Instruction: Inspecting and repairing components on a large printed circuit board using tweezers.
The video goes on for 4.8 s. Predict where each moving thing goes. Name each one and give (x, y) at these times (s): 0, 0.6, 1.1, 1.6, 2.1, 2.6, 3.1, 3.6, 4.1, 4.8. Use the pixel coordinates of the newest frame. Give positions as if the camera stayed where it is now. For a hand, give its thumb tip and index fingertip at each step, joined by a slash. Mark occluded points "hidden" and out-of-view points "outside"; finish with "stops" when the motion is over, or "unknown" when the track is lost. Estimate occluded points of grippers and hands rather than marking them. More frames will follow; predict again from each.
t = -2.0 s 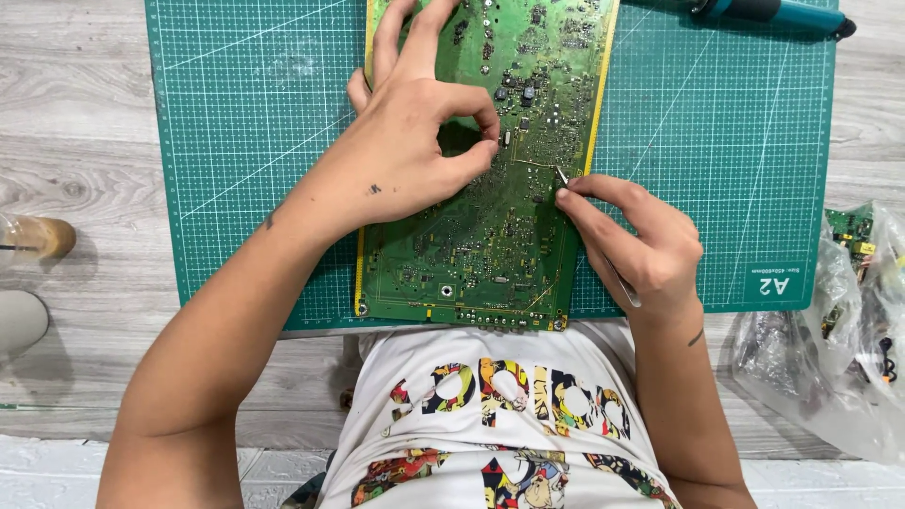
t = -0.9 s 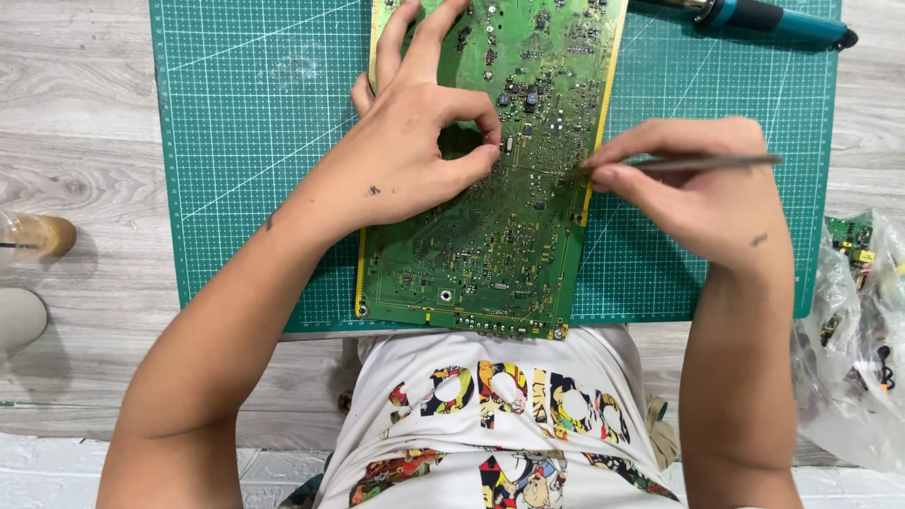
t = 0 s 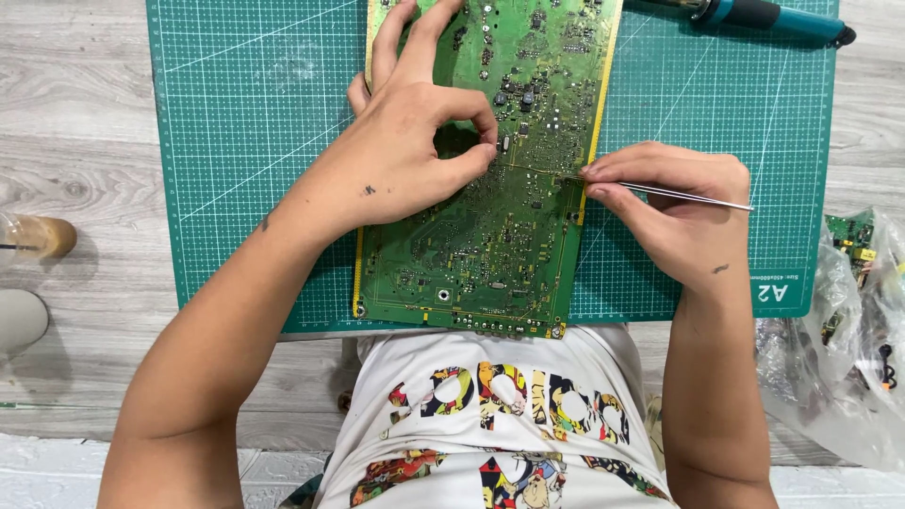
metal tweezers: (655, 191) (655, 191) (650, 192) (648, 185) (603, 245) (639, 224) (639, 204) (633, 211) (605, 247) (632, 233)
left hand: (482, 156)/(474, 151) (481, 157)/(474, 151) (481, 157)/(474, 151) (483, 155)/(472, 150) (481, 154)/(477, 147) (481, 153)/(473, 148) (478, 155)/(474, 149) (474, 157)/(470, 151) (481, 153)/(470, 149) (506, 159)/(497, 152)
right hand: (591, 194)/(593, 177) (589, 193)/(589, 179) (588, 196)/(589, 182) (594, 192)/(589, 173) (580, 209)/(567, 204) (575, 213)/(582, 199) (577, 204)/(578, 194) (567, 199)/(562, 189) (563, 212)/(561, 212) (571, 197)/(574, 193)

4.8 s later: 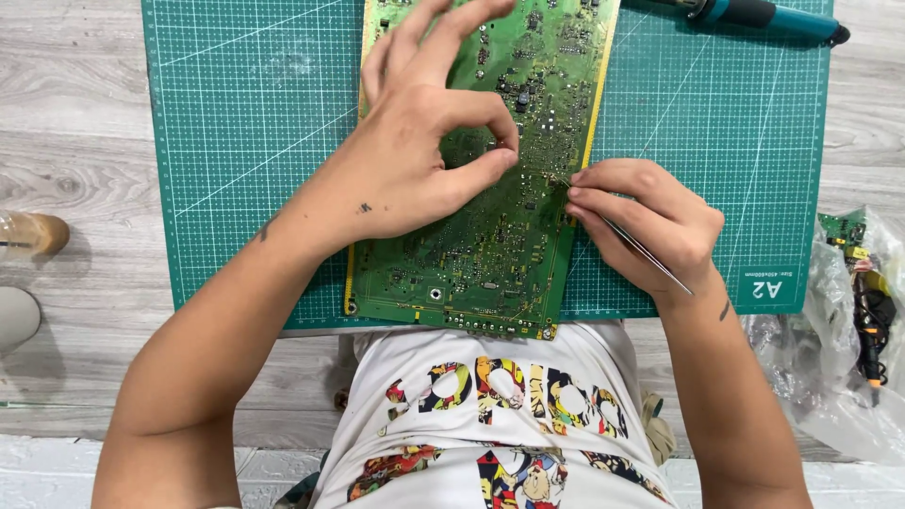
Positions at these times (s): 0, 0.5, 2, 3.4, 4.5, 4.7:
metal tweezers: (629, 239) (623, 234) (596, 249) (643, 162) (647, 184) (642, 182)
left hand: (503, 163)/(495, 156) (503, 161)/(498, 155) (496, 160)/(491, 153) (494, 167)/(489, 161) (541, 118)/(531, 117) (535, 126)/(528, 126)
right hand: (568, 202)/(571, 198) (563, 204)/(562, 197) (556, 210)/(555, 203) (569, 179)/(564, 166) (577, 192)/(571, 178) (573, 192)/(570, 178)

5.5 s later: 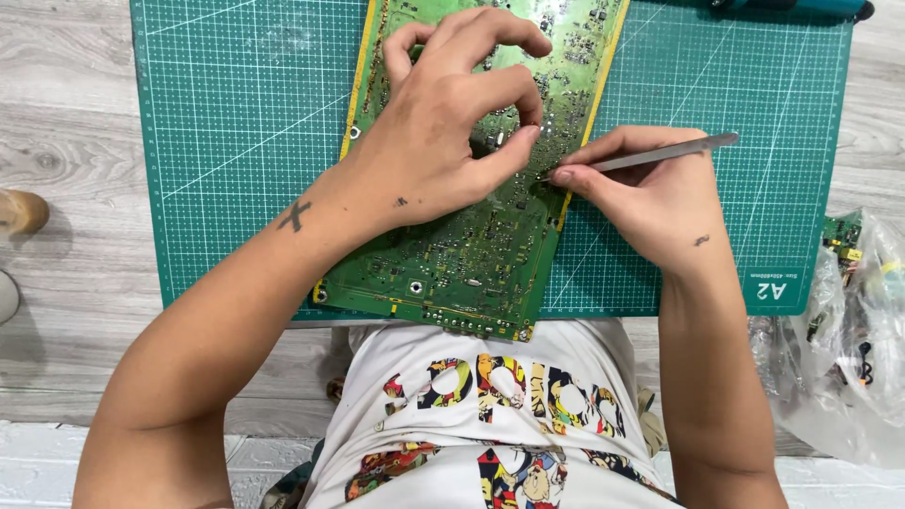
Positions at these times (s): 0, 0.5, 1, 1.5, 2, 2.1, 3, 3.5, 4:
metal tweezers: (639, 158) (643, 204) (641, 210) (640, 205) (637, 205) (637, 205) (614, 213) (615, 216) (602, 218)
left hand: (527, 133)/(513, 137) (507, 130)/(500, 125) (503, 152)/(496, 148) (508, 157)/(497, 150) (503, 162)/(485, 153) (505, 164)/(484, 157) (507, 156)/(491, 154) stops
right hand: (564, 177)/(570, 166) (604, 211)/(608, 192) (625, 218)/(637, 199) (631, 212)/(617, 195) (627, 212)/(616, 195) (629, 213)/(614, 195) (603, 216)/(584, 202) (595, 234)/(583, 207) (594, 220)/(585, 200)

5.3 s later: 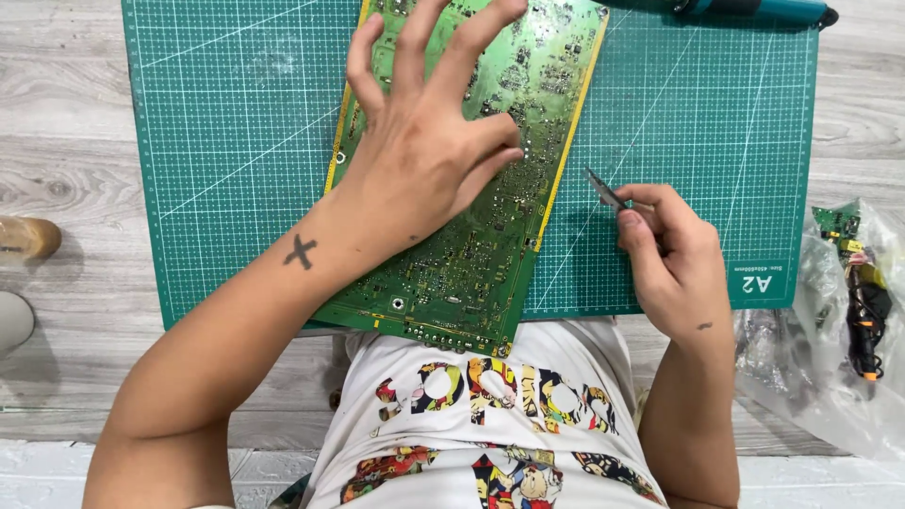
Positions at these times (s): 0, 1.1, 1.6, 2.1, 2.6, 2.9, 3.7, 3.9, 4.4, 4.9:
metal tweezers: (622, 208) (619, 218) (618, 218) (617, 219) (616, 220) (616, 222) (627, 214) (621, 214) (614, 220) (656, 131)
left hand: (519, 149)/(496, 147) (508, 203)/(493, 201) (519, 185)/(504, 186) (514, 192)/(500, 193) (524, 206)/(512, 204) (537, 187)/(530, 198) (482, 319)/(474, 308) (459, 296)/(449, 295) (397, 254)/(381, 256) (364, 219)/(342, 215)
right hand: (627, 222)/(616, 198) (594, 228)/(600, 221) (592, 228)/(597, 222) (594, 226)/(598, 220) (595, 229)/(597, 223) (594, 224)/(591, 228) (604, 222)/(605, 219) (595, 224)/(600, 218) (595, 222)/(589, 224) (632, 143)/(646, 89)

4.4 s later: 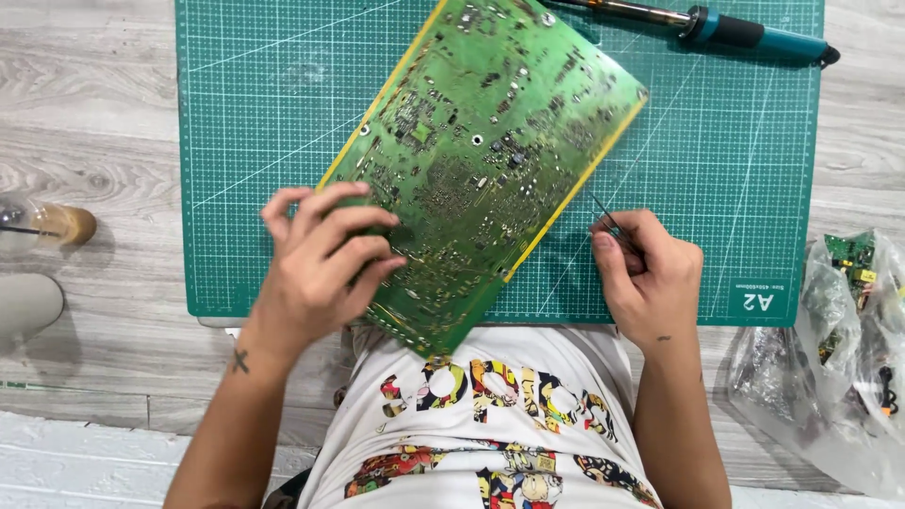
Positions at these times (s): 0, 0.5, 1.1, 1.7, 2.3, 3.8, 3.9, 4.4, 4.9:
large green printed circuit board: (465, 167) (457, 169) (495, 214) (532, 215) (551, 187) (557, 171) stops
metal tweezers: (618, 230) (662, 145) (701, 253) (813, 158) (846, 44) (555, 280) (555, 281) (553, 280) (548, 284)
teal and black soldering iron: (697, 25) (697, 25) (697, 25) (697, 25) (715, 35) (707, 37) stops
left hand: (405, 254)/(389, 255) (374, 219)/(354, 213) (408, 224)/(391, 212) (470, 185)/(451, 171) (482, 135)/(476, 124) (489, 233)/(469, 208) (484, 248)/(463, 215) (492, 229)/(461, 206) (492, 219)/(462, 203)
right hand: (599, 231)/(593, 234) (638, 156)/(653, 104) (665, 252)/(688, 274) (768, 182)/(805, 206) (818, 16)/(833, 38) (561, 303)/(525, 268) (560, 302)/(525, 266) (565, 302)/(522, 266) (547, 306)/(516, 266)

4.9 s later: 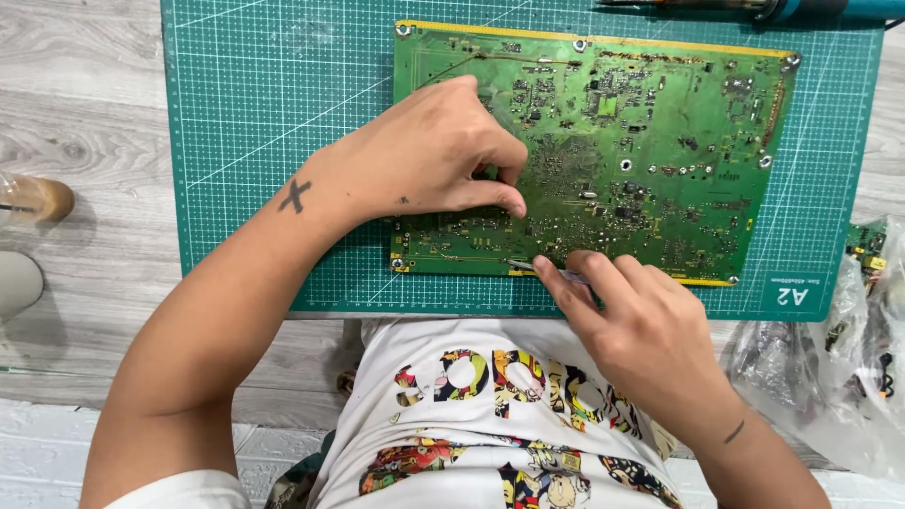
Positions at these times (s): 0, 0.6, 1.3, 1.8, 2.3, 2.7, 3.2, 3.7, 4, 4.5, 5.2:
large green printed circuit board: (588, 158) (586, 159) (584, 158) (579, 158) (578, 158) (580, 158) (580, 158) (580, 157) (578, 156) (573, 158) (570, 161)
right hand: (572, 300)/(540, 258) (564, 281)/(539, 259) (582, 310)/(544, 270) (563, 301)/(526, 263) (563, 297)/(530, 259) (559, 293)/(533, 261) (561, 285)/(548, 252) (555, 286)/(538, 266) (559, 289)/(539, 265) (544, 283)/(530, 262) (554, 277)/(527, 257)

